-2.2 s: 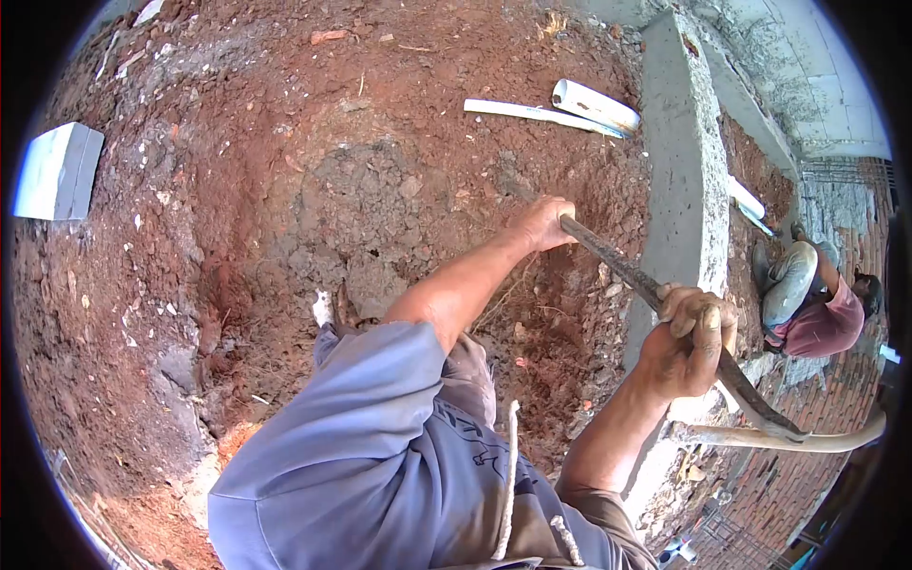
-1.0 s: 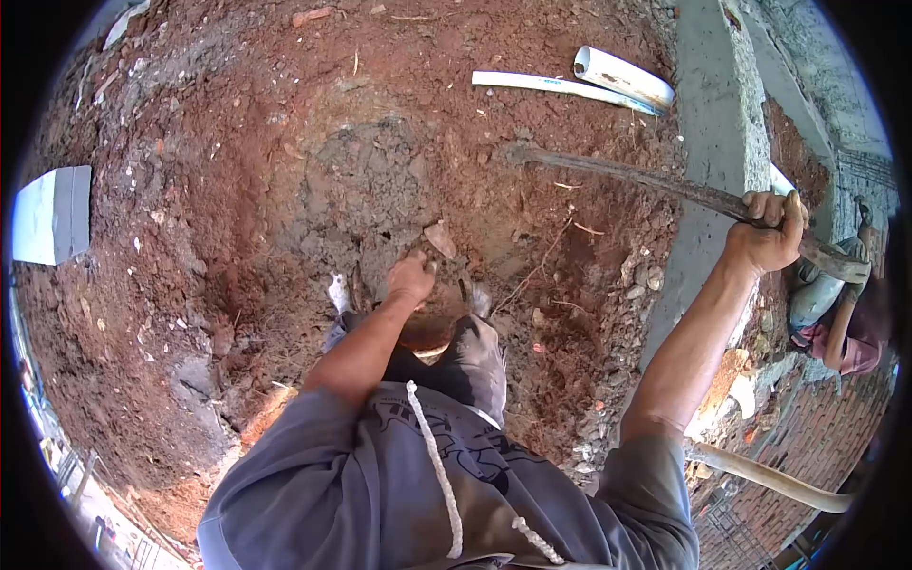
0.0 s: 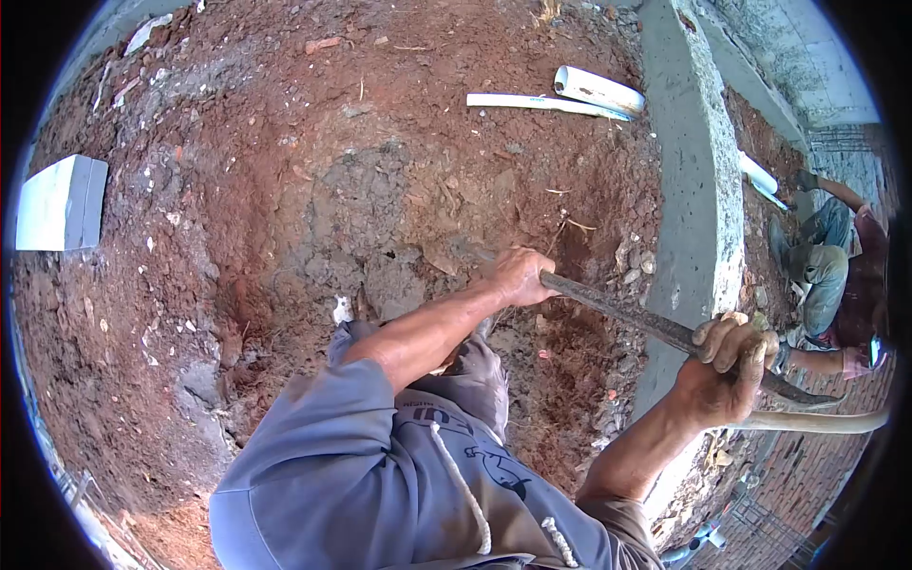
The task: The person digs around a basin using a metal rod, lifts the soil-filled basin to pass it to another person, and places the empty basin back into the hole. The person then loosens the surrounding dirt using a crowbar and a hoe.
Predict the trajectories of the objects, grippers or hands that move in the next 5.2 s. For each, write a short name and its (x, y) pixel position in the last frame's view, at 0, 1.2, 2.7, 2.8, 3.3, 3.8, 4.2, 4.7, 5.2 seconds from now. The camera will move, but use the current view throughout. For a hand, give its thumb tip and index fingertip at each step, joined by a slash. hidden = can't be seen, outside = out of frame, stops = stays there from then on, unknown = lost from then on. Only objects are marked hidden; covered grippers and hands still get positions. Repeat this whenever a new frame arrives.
dark metal crowbar: (627, 313) (608, 134) (535, 297) (524, 307) (600, 326) (632, 483) (601, 518) (604, 480) (604, 480)
left hand: (553, 291)/(540, 285) (417, 247)/(407, 243) (488, 294)/(476, 290) (481, 298)/(471, 293) (532, 305)/(532, 277) (382, 238)/(380, 244) (461, 258)/(463, 245) (416, 259)/(414, 254) (427, 255)/(425, 252)
right hand: (761, 354)/(754, 347) (685, 97)/(685, 102) (579, 274)/(577, 276) (554, 296)/(560, 295) (717, 368)/(714, 355) outside (636, 527)/(628, 533) (592, 473)/(581, 477) (718, 417)/(735, 401)

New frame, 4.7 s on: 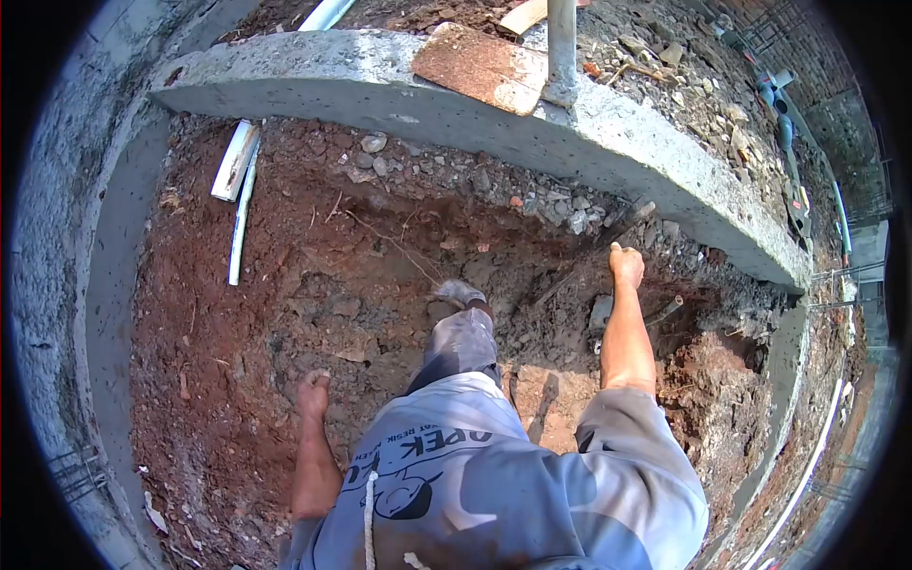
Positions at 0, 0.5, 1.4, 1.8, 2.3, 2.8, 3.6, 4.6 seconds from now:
hoe with pale wooden handle: (561, 43) (561, 43) (240, 230) (297, 337) (350, 343) (405, 341) (433, 333) (443, 375)
left hand: (326, 376)/(325, 373) (321, 368)/(323, 366) (343, 430)/(348, 428) (396, 348)/(398, 347) (406, 354)/(411, 351) (469, 382)/(467, 388) (496, 409)/(492, 410) (513, 447)/(510, 449)
right hand: (613, 243)/(617, 254) (516, 94)/(496, 67) (228, 269)/(228, 251) (249, 350)/(250, 343) (309, 352)/(311, 346) (367, 345)/(370, 342) (396, 368)/(396, 363) (398, 402)/(402, 398)

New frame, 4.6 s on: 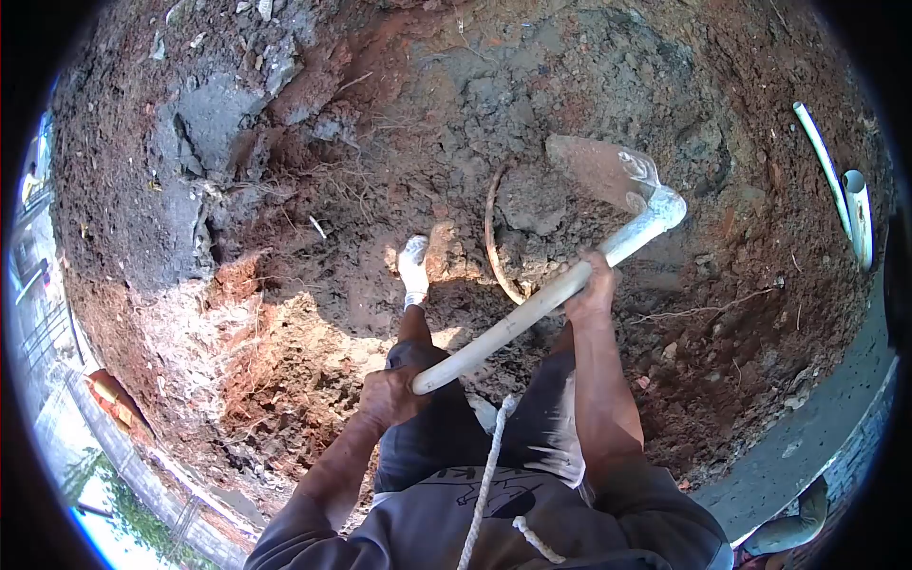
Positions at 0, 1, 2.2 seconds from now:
hoe with pale wooden handle: (556, 294) (350, 344) (511, 370)
left hand: (428, 394)/(420, 380) (311, 394)/(307, 389) (499, 177)/(478, 186)
right hand: (584, 248)/(580, 249) (563, 306)/(565, 312) (613, 272)/(608, 272)

